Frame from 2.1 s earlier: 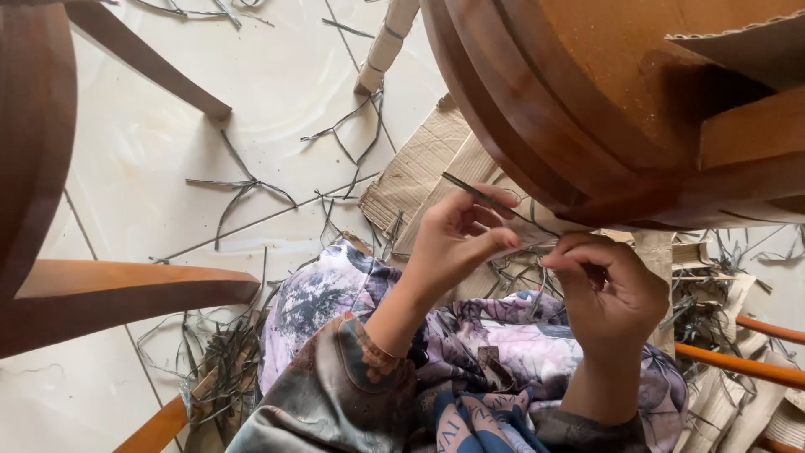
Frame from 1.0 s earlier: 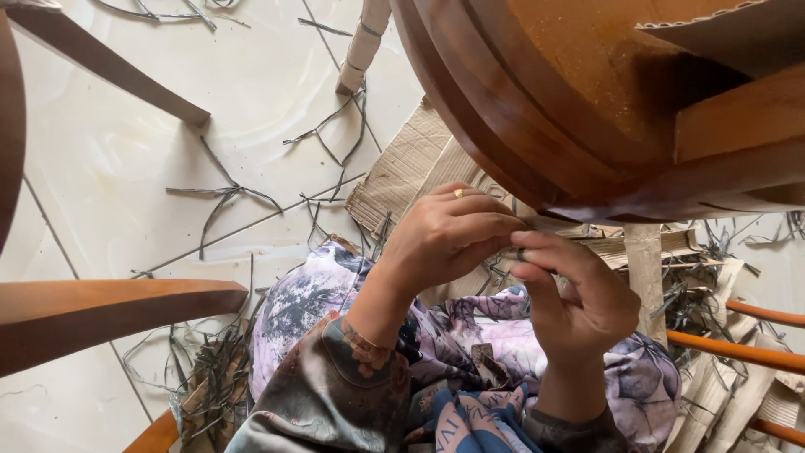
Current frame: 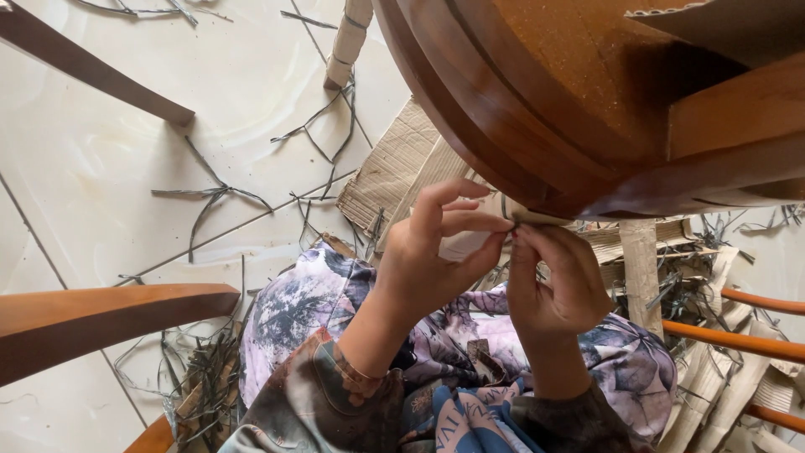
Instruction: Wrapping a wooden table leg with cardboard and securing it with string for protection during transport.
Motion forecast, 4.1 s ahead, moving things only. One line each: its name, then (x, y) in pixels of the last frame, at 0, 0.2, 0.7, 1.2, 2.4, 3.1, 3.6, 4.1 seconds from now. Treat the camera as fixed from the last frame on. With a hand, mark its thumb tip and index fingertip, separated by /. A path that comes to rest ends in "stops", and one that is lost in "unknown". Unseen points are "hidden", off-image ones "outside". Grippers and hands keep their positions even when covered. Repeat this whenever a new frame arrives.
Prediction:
dark grey plastic string: hidden hidden hidden hidden hidden (471, 242) (525, 278) (513, 276)
left hand: (503, 230)/(481, 198) (504, 235)/(480, 212) (501, 239)/(470, 174) (502, 243)/(473, 214) (435, 257)/(417, 239) (431, 245)/(412, 232) (525, 321)/(538, 270) (498, 281)/(495, 293)
right hand: (523, 226)/(520, 227) (520, 224)/(512, 222) (519, 232)/(512, 232) (501, 245)/(517, 233) (510, 294)/(511, 286) (475, 249)/(474, 240) (572, 280)/(570, 267) (578, 265)/(584, 252)

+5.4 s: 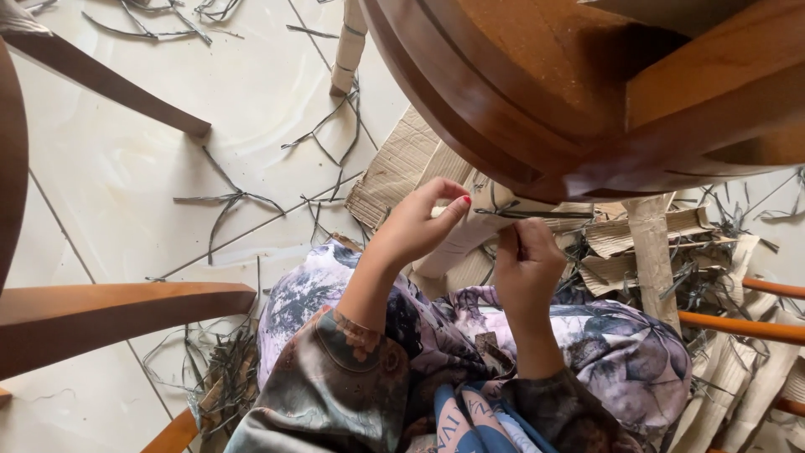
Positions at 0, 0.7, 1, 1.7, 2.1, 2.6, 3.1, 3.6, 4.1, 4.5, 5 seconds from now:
dark grey plastic string: (475, 214) (455, 191) (488, 235) (486, 236) (478, 232) (469, 213) (465, 223) (474, 224) (477, 234) (483, 234) (476, 235)
left hand: (468, 204)/(465, 197) (423, 161)/(437, 173) (468, 239)/(468, 238) (482, 236)/(493, 233) (475, 227)/(474, 228) (467, 206)/(459, 208) (463, 199)/(448, 216) (457, 191)/(451, 183) (466, 243)/(484, 231) (483, 240)/(486, 213) (484, 246)/(472, 220)
right hand: (506, 222)/(502, 219) (507, 221)/(498, 217) (507, 230)/(510, 228) (478, 261)/(485, 243) (474, 238)/(483, 241) (484, 231)/(469, 225) (478, 228)/(467, 222) (492, 244)/(483, 248) stops

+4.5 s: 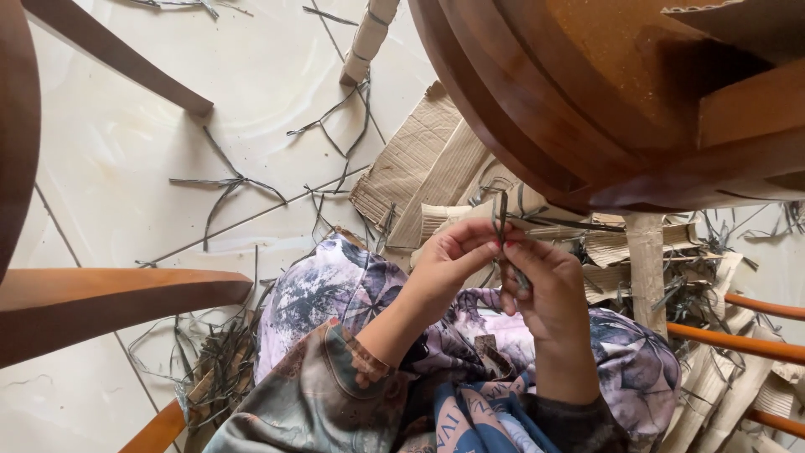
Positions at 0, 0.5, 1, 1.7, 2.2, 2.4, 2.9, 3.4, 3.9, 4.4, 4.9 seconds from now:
dark grey plastic string: (502, 237) (492, 237) (493, 242) (491, 246) (495, 248) (494, 246) (494, 246) (488, 245) (483, 239) (489, 218) (493, 218)
left hand: (503, 243)/(506, 216) (503, 249)/(488, 222) (477, 232)/(460, 213) (489, 245)/(504, 230) (512, 241)/(508, 240) (496, 241)/(498, 243) (506, 253)/(496, 233) (486, 231)/(482, 248) (468, 199)/(477, 236) (472, 156)/(480, 188) (448, 150)/(463, 181)
right hand: (509, 245)/(504, 253) (505, 246)/(497, 252) (502, 249)/(497, 257) (504, 242)/(498, 246) (505, 245)/(497, 249) (504, 245)/(497, 253) (505, 245)/(494, 257) (487, 257)/(485, 257) (495, 252)/(494, 241) (490, 261)/(496, 266) (508, 250)/(509, 263)

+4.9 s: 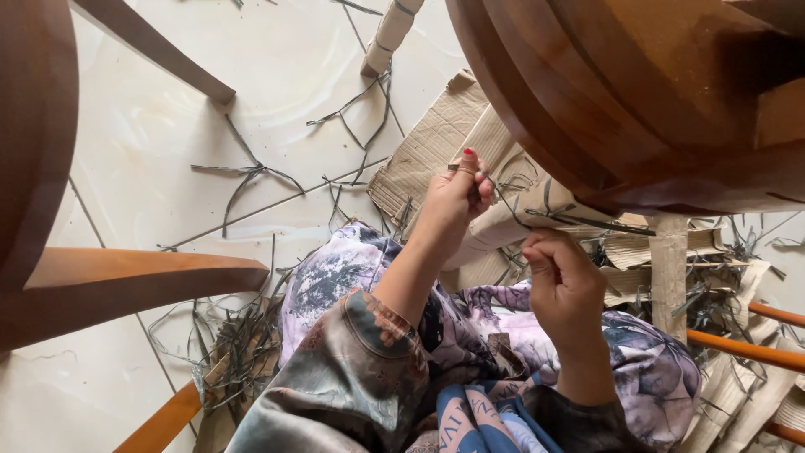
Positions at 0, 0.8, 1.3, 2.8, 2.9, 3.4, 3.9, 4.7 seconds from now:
left hand: (469, 144)/(483, 176) (518, 208)/(515, 196) (521, 223)/(519, 213) (518, 217)/(515, 210) (517, 213)/(518, 203) (504, 232)/(512, 198) (506, 222)/(494, 175) (495, 219)/(481, 188)
right hand: (528, 248)/(528, 261) (519, 238)/(523, 248) (526, 240)/(526, 252) (509, 231)/(511, 228) (508, 231)/(511, 228) (519, 225)/(516, 217) (518, 226)/(517, 223) (523, 236)/(517, 232)

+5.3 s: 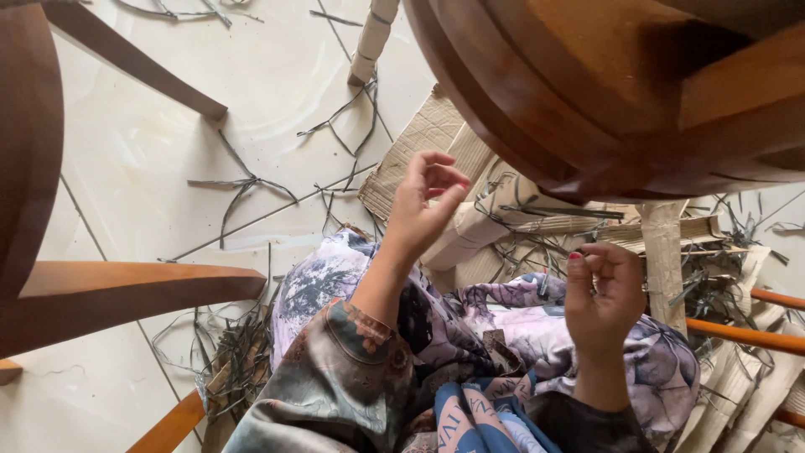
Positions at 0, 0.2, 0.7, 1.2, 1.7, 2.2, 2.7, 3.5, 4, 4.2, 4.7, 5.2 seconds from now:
dark grey plastic string: hidden hidden (506, 259) (491, 249) (508, 244) (528, 248) (544, 252) (530, 240) (521, 232) (516, 231) (472, 256) (477, 262)
left hand: (466, 193)/(453, 166) (446, 180)/(440, 169) (438, 222)/(435, 214) (439, 221)/(440, 214) (452, 218)/(451, 209) (453, 207)/(460, 195) (456, 207)/(463, 194) (466, 204)/(488, 175) (472, 200)/(480, 198) (438, 199)/(439, 204) (458, 260)/(457, 264) (469, 266)/(482, 262)
right hand: (578, 255)/(589, 248) (555, 307)/(554, 291) (514, 276)/(514, 263) (489, 257)/(489, 238) (528, 243)/(526, 234) (550, 258)/(544, 253) (565, 241)/(557, 247) (541, 224)/(534, 223) (523, 227)/(527, 229) (519, 226)/(518, 230) (487, 267)/(486, 265) (469, 284)/(466, 284)

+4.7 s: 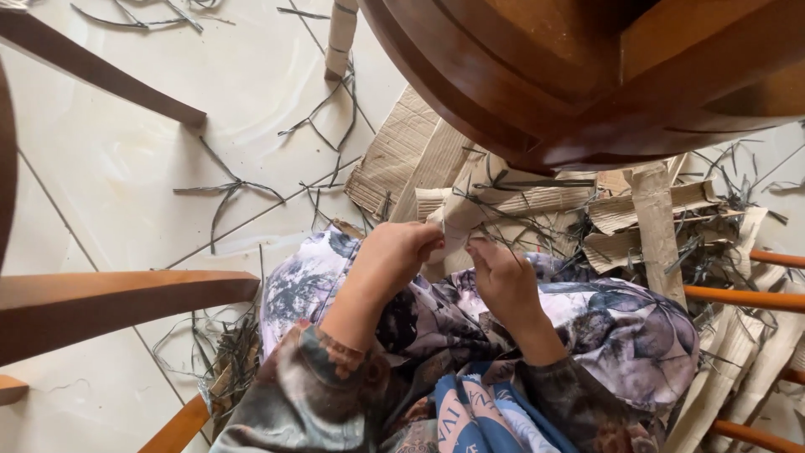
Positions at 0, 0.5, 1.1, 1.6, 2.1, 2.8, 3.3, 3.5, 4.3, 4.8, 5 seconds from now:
dark grey plastic string: (453, 239) (456, 245) (455, 234) (453, 231) (449, 225) (437, 223) (440, 220) (440, 223) (449, 241) (435, 240) (442, 220)
left hand: (438, 245)/(438, 248) (447, 249)/(459, 244) (452, 244)/(456, 219) (451, 242)/(450, 214) (448, 230)/(449, 190) (438, 217)/(414, 179) (435, 215)/(416, 170) (436, 218)/(415, 172) (457, 259)/(451, 249) (422, 222)/(418, 242) (416, 182)/(425, 200)
right hand: (469, 250)/(469, 248) (451, 267)/(447, 268) (459, 251)/(462, 240) (451, 247)/(460, 228) (454, 240)/(454, 234) (447, 251)/(442, 243) (452, 246)/(444, 235) (443, 243)/(440, 235) (451, 257)/(440, 259) (450, 262)/(450, 259) (456, 264)/(462, 264)

